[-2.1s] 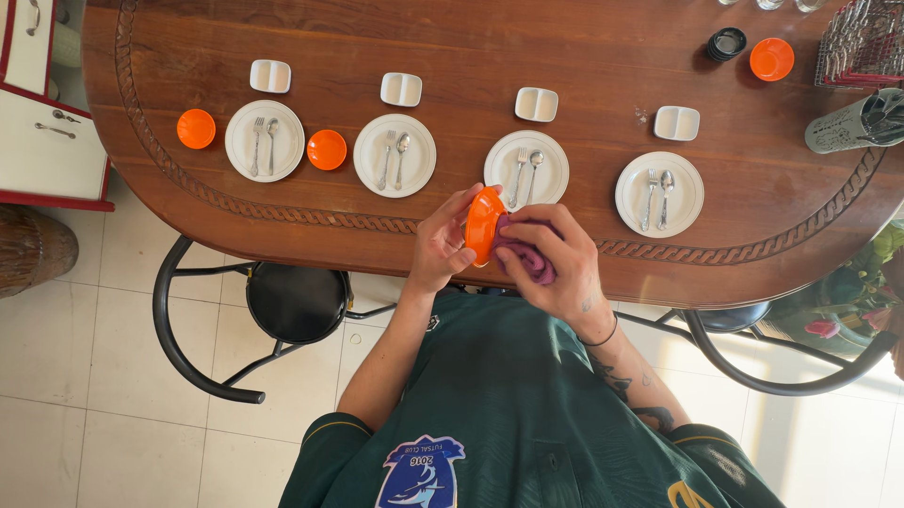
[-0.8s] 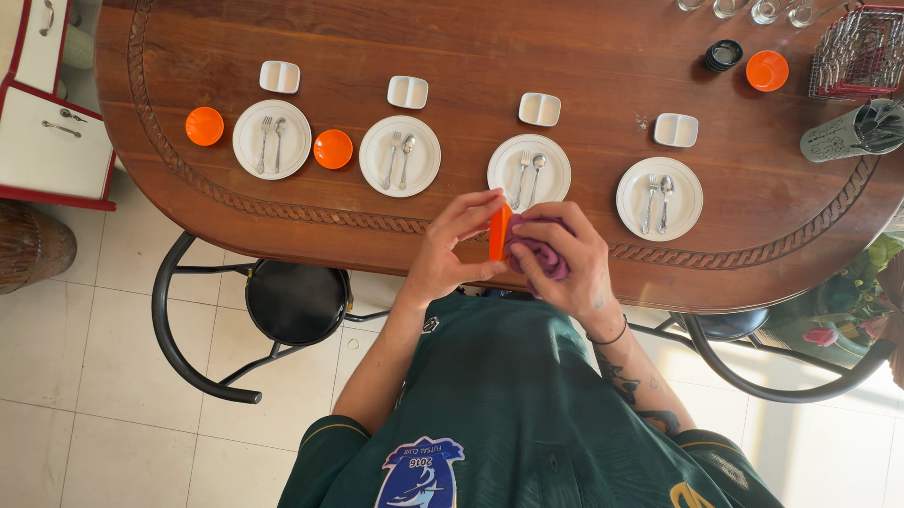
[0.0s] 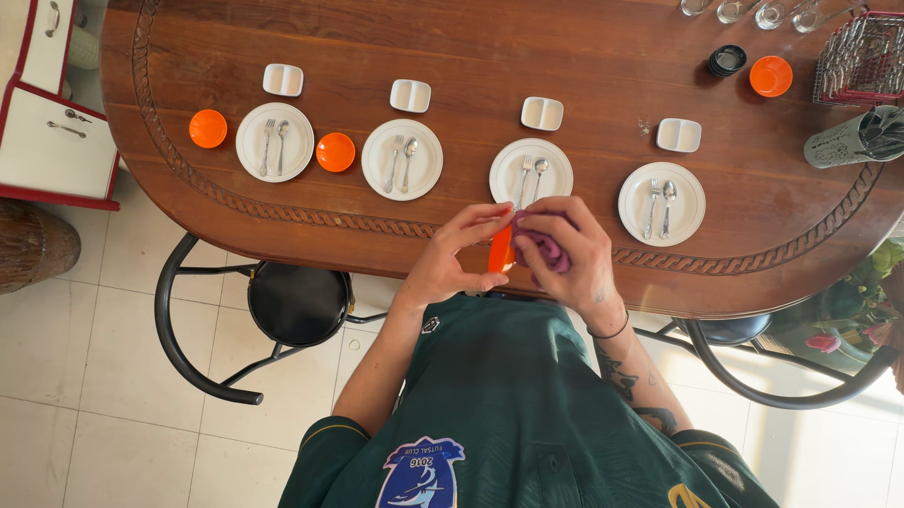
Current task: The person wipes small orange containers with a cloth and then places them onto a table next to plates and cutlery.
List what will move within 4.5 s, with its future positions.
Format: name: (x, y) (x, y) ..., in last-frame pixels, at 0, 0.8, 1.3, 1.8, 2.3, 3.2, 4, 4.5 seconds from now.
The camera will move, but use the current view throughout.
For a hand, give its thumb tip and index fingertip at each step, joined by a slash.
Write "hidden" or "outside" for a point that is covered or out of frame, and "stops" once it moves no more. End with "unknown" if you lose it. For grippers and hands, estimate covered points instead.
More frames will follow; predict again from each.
small orange bowl: (500, 246) (505, 221) (489, 209) (495, 213) (490, 222) (461, 227) (457, 220) (458, 216)
purple cloth: (542, 246) (548, 238) (528, 245) (521, 273) (521, 246) (481, 233) (480, 241) (480, 229)
left hand: (502, 279)/(509, 212) (480, 238)/(488, 206) (475, 234)/(484, 185) (485, 247)/(486, 190) (481, 256)/(483, 194) (456, 257)/(467, 207) (456, 250)/(456, 201) (447, 243)/(461, 198)
right hand: (514, 246)/(518, 229) (534, 225)/(550, 206) (512, 243)/(516, 222) (501, 271)/(495, 247) (497, 251)/(496, 228) (462, 235)/(464, 210) (464, 242)/(493, 202) (468, 242)/(471, 204)

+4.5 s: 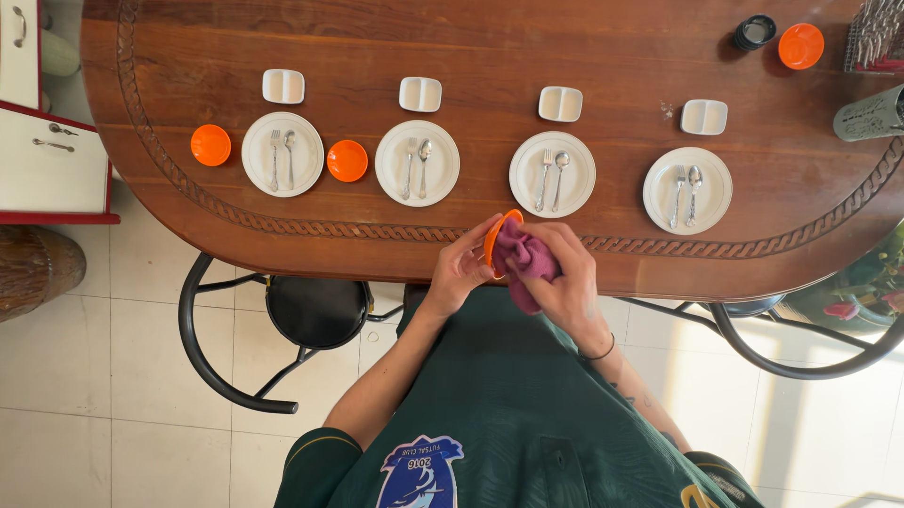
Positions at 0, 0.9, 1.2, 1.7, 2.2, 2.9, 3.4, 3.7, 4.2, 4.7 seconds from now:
small orange bowl: (497, 241) (488, 239) (488, 239) (484, 239) (490, 230) (481, 236) (486, 234) (484, 245) (477, 240) (472, 235)
purple cloth: (527, 261) (518, 256) (521, 249) (521, 248) (509, 270) (510, 252) (508, 275) (512, 258) (498, 260) (506, 265)
left hand: (490, 273)/(496, 218) (481, 270)/(489, 212) (480, 268)/(489, 212) (477, 273)/(484, 212) (472, 268)/(484, 211) (473, 270)/(480, 210) (478, 269)/(482, 214) (478, 274)/(485, 222) (468, 269)/(476, 215) (454, 265)/(471, 211)
right hand: (513, 274)/(516, 235) (515, 267)/(518, 223) (512, 258)/(519, 218) (504, 251)/(520, 215) (499, 285)/(493, 239) (505, 260)/(510, 217) (507, 280)/(507, 235) (506, 268)/(510, 223) (496, 270)/(499, 225) (494, 274)/(500, 232)

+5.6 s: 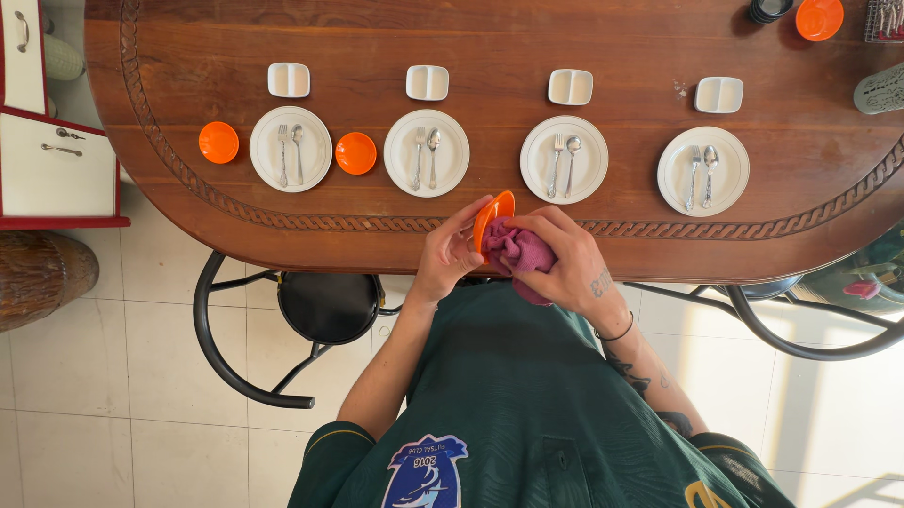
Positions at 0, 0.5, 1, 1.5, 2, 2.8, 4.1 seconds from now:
purple cloth: (520, 254) (532, 241) (531, 240) (537, 238) (537, 238) (533, 256) (531, 234)
left hand: (481, 258)/(487, 197) (490, 261)/(485, 197) (494, 257)/(488, 194) (497, 267)/(495, 202) (498, 264)/(494, 198) (501, 259)/(493, 196) (499, 244)/(489, 183)
right hand: (515, 270)/(505, 224) (512, 254)/(517, 213) (514, 251)/(515, 211) (518, 248)/(522, 205) (517, 250)/(522, 204) (516, 263)/(516, 218) (525, 260)/(517, 199)

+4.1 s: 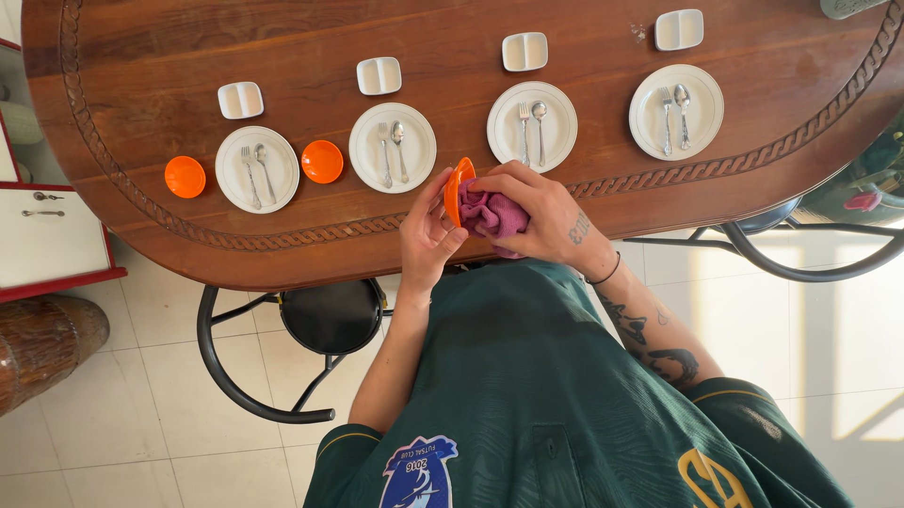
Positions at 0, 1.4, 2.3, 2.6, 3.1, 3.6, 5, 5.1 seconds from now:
small orange bowl: (458, 190) (478, 199) (434, 212) (447, 201) (449, 176) (446, 150) (449, 142) (449, 142)
purple cloth: (493, 214) (509, 208) (547, 202) (539, 209) (551, 221) (563, 230) stops
left hand: (466, 229)/(448, 170) (476, 236)/(461, 177) (492, 230)/(481, 185) (479, 205)/(476, 181) (445, 172)/(457, 167) (446, 158)/(456, 154) (450, 184)/(457, 186) (466, 204)/(472, 212)
right hand: (492, 241)/(471, 181) (491, 222)/(487, 178) (537, 195)/(544, 169) (530, 202)/(535, 176) (543, 209)/(550, 193) (555, 216)/(563, 201) stops

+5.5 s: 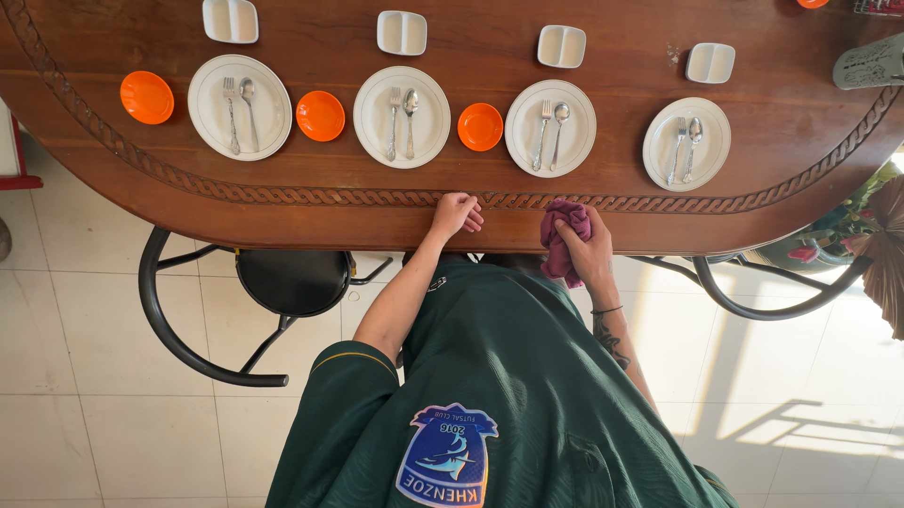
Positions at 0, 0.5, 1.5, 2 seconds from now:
purple cloth: (564, 236) (561, 234) (702, 191) (694, 192)
left hand: (476, 195)/(479, 209) (469, 193)/(474, 206) (574, 152)/(576, 145) (726, 54)/(731, 20)
right hand: (559, 222)/(567, 209) (558, 220)/(566, 206) (703, 178)/(719, 183) (700, 180)/(707, 195)

